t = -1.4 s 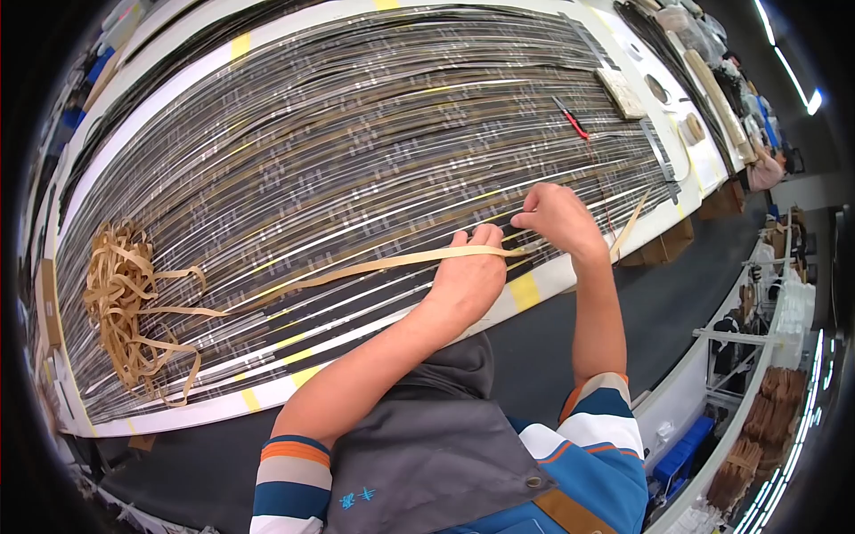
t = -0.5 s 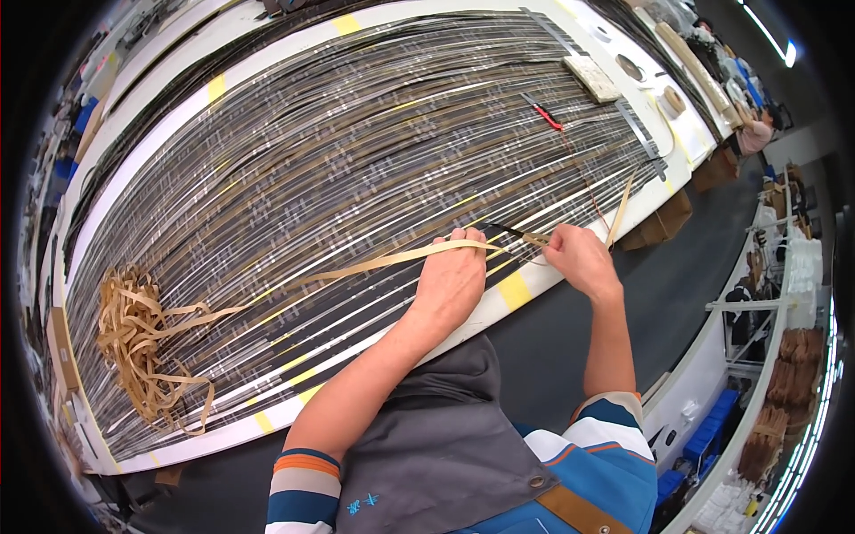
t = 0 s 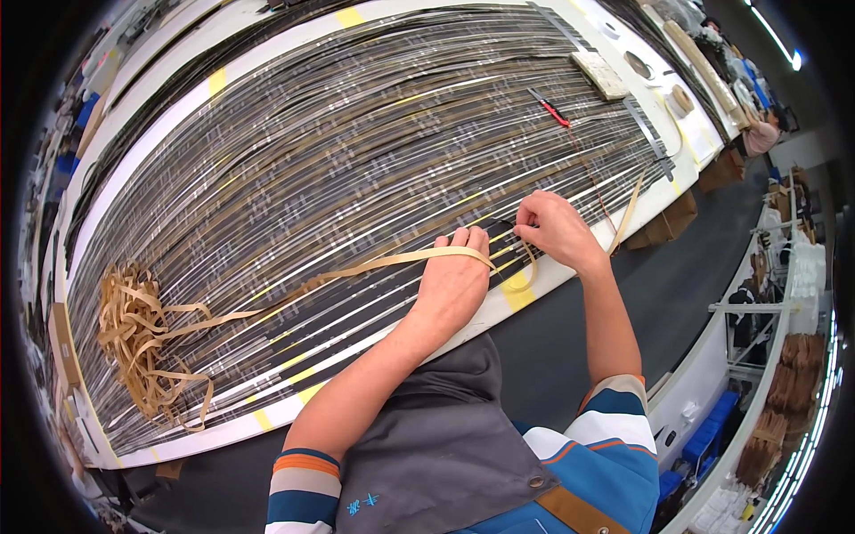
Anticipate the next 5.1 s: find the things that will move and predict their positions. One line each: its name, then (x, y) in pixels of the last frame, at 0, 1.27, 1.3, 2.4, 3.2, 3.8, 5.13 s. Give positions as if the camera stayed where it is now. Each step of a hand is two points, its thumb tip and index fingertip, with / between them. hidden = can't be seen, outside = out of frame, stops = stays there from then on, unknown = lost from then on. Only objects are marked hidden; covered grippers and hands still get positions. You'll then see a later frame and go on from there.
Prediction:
red-handled thread snips: (550, 109) (550, 109) (550, 109) (550, 109) (542, 104) (596, 102) (510, 234)
long tan backing paper strip: (401, 258) (407, 250) (407, 249) (410, 250) (399, 257) (451, 196) (447, 164)
left hand: (473, 266)/(480, 234) (473, 266)/(480, 234) (473, 266)/(480, 234) (476, 258)/(483, 224) (477, 249)/(489, 215) (498, 201)/(504, 187) (513, 185)/(524, 180)
right hand: (518, 229)/(529, 221) (507, 207)/(516, 207) (507, 208)/(515, 207) (506, 210)/(515, 207) (541, 108)/(551, 102) (598, 106)/(590, 101) (500, 237)/(518, 235)

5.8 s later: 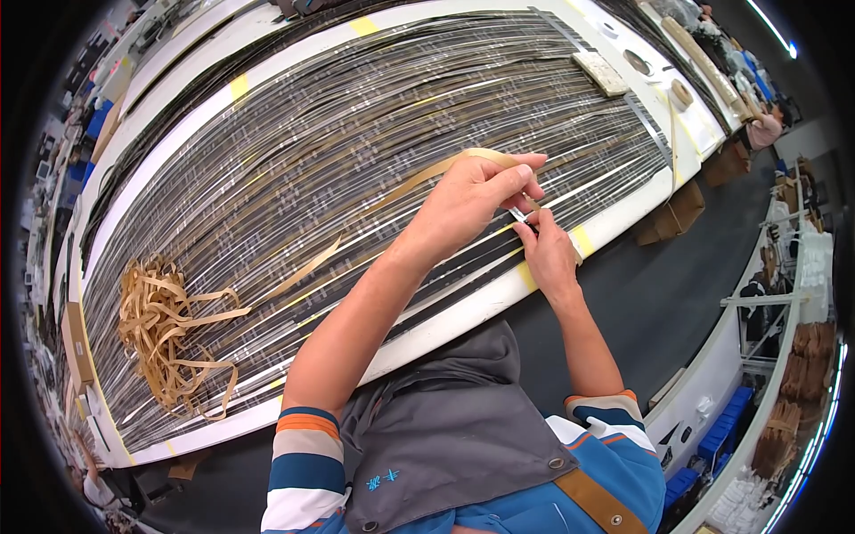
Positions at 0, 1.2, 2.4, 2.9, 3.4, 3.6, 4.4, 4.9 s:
red-handled thread snips: (525, 220) (579, 113) (542, 109) stops
long tan backing paper strip: (470, 152) (444, 223) (368, 291) (274, 299) (231, 328) (249, 306) (312, 290) (242, 350)
long black strip: hidden hidden hidden (458, 314) (366, 281) (328, 267) (326, 257) (327, 281)
left hand: (531, 171)/(541, 165) (416, 222)/(438, 206) (324, 301)/(343, 274) (218, 330)/(233, 303) (143, 386)/(150, 385) (172, 377)/(168, 366) (296, 316)/(307, 306) (310, 298)/(316, 286)
right hand: (517, 225)/(533, 223) (570, 108)/(578, 110) (420, 317)/(411, 296) (400, 296)/(400, 293) (375, 281)/(363, 263) (343, 290)/(330, 263) (349, 301)/(326, 254) (337, 303)/(304, 263)

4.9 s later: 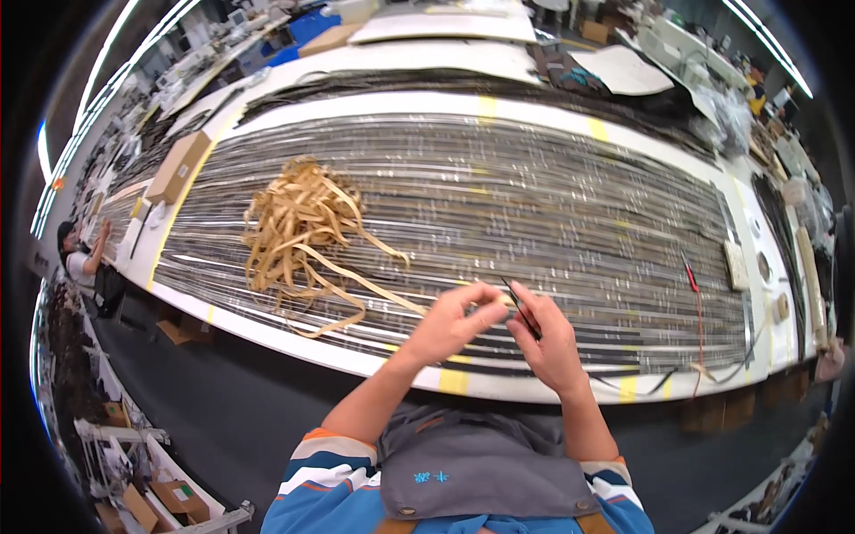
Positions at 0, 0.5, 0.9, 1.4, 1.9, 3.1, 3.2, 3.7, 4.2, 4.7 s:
long tan backing paper strip: (407, 304) (406, 313) (405, 315) (407, 324) (406, 324) (520, 382) (514, 393) (423, 339) (426, 346) (483, 385)
long black strip: (521, 307) (516, 304) (516, 309) (521, 316) (519, 305) (638, 323) (555, 393) (501, 375) (504, 382) (495, 339)
left hand: (503, 309)/(504, 304) (511, 307)/(515, 305) (506, 308)/(512, 305) (509, 307)/(509, 315) (510, 314)/(510, 324) (495, 387)/(489, 387) (487, 397)/(481, 395) (495, 379)/(498, 372) (496, 387)/(497, 377) (463, 348)/(464, 336)
right hand: (512, 326)/(518, 284) (509, 335)/(514, 291) (508, 339)/(512, 292) (509, 341)/(514, 292) (519, 353)/(521, 314) (618, 336)/(624, 334) (586, 355)/(600, 350) (501, 387)/(508, 380) (505, 387)/(509, 383) (522, 339)/(526, 341)

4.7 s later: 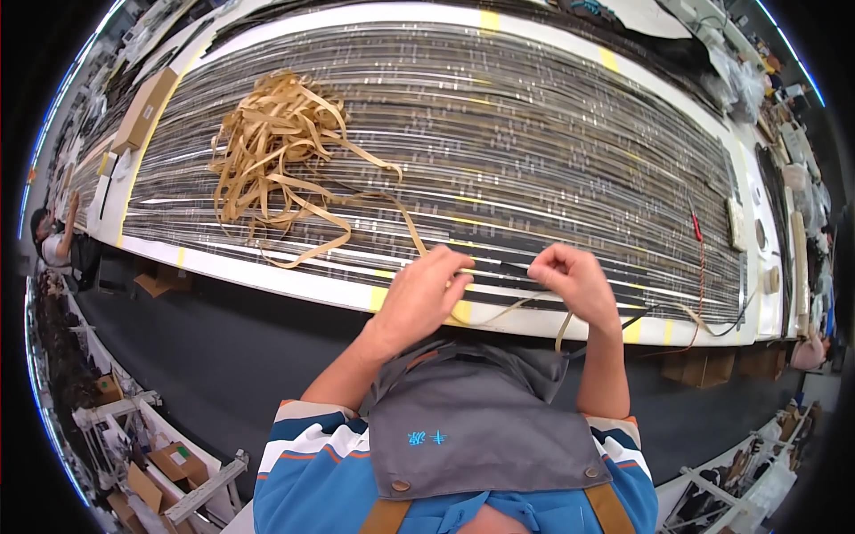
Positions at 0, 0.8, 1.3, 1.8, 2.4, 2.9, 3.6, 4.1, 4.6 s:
long tan backing paper strip: (488, 320) (441, 297) (441, 298) (442, 298) (443, 298) (473, 311) (483, 316) (456, 301) (420, 249)
long black strip: (501, 268) (465, 236) (460, 232) (461, 233) (468, 238) (489, 240) (488, 241) (488, 237) (507, 243)
left hand: (466, 278)/(466, 264) (440, 230)/(440, 226) (441, 230)/(441, 227) (445, 229)/(441, 227) (452, 231)/(440, 226) (448, 232)/(437, 228) (447, 234)/(436, 228) (446, 231)/(433, 226) (497, 277)/(501, 251)
right hand: (531, 270)/(534, 272) (486, 230)/(491, 237) (477, 231)/(484, 237) (478, 231)/(484, 236) (487, 239)/(497, 242) (527, 239)/(535, 244) (526, 243)/(533, 247) (524, 240)/(534, 241) (515, 243)/(531, 242)

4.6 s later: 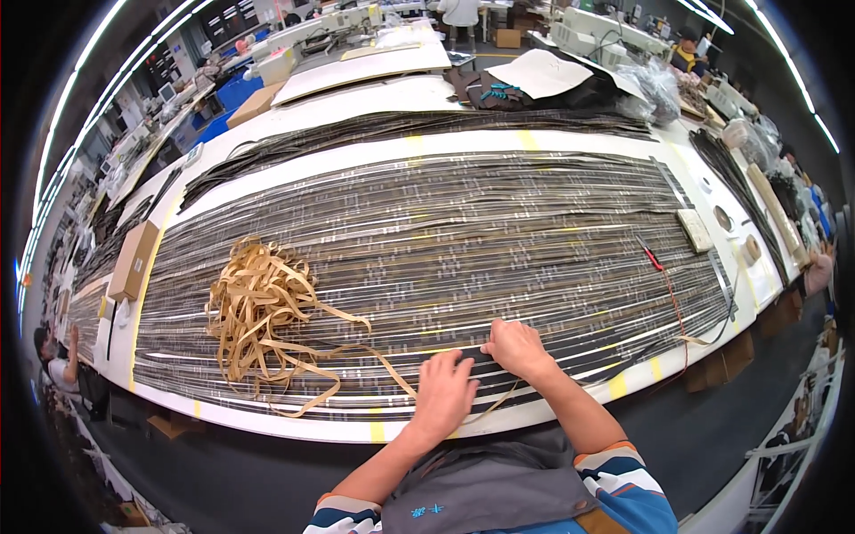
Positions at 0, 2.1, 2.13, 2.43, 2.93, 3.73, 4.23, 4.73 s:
long tan backing paper strip: (398, 378) (394, 368) (394, 368) (394, 368) (394, 368) (402, 391) (402, 373) (521, 429)
long black strip: (474, 351) (512, 342) (512, 343) (518, 346) (503, 344) (522, 357) (531, 357) (517, 351)
left hand: (472, 383)/(469, 361) (491, 370)/(479, 346) (491, 370)/(479, 346) (494, 375)/(483, 351) (487, 376)/(477, 345) (485, 381)/(476, 350) stops
right hand: (483, 348)/(497, 342) (532, 346)/(538, 342) (531, 347)/(538, 342) (535, 355)/(543, 351) (519, 369)/(538, 360) (594, 395)/(599, 396) (581, 377)/(591, 368) (539, 361)/(546, 357)

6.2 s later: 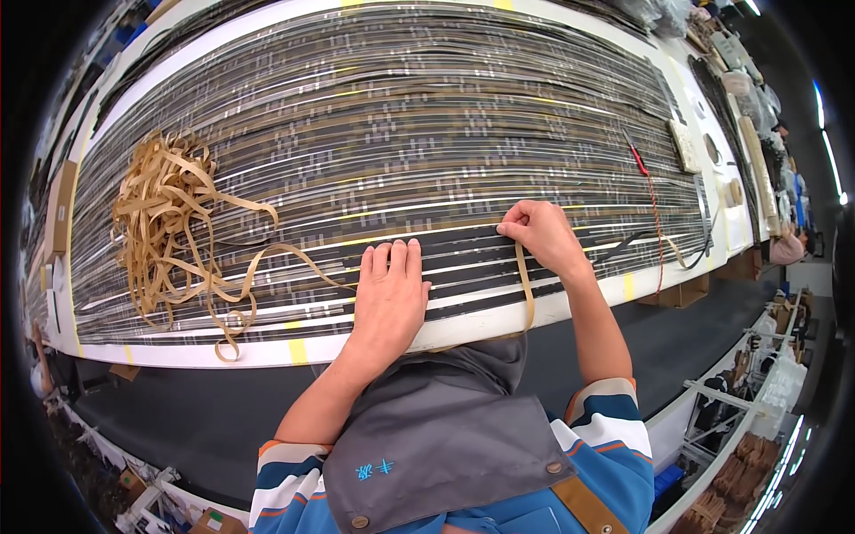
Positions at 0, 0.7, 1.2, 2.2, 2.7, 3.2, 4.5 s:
long tan backing paper strip: (528, 300) (510, 307) (517, 307) (531, 341) (556, 308) (537, 289) (537, 289)
long black strip: (465, 234) (455, 235) (490, 227) (517, 226) (556, 238) (553, 238) (518, 231)
right hand: (502, 227)/(508, 229) (488, 226)/(494, 225) (500, 229)/(508, 221) (540, 231)/(555, 232) (613, 258)/(624, 258) (626, 264)/(634, 241) (535, 237)/(541, 228)

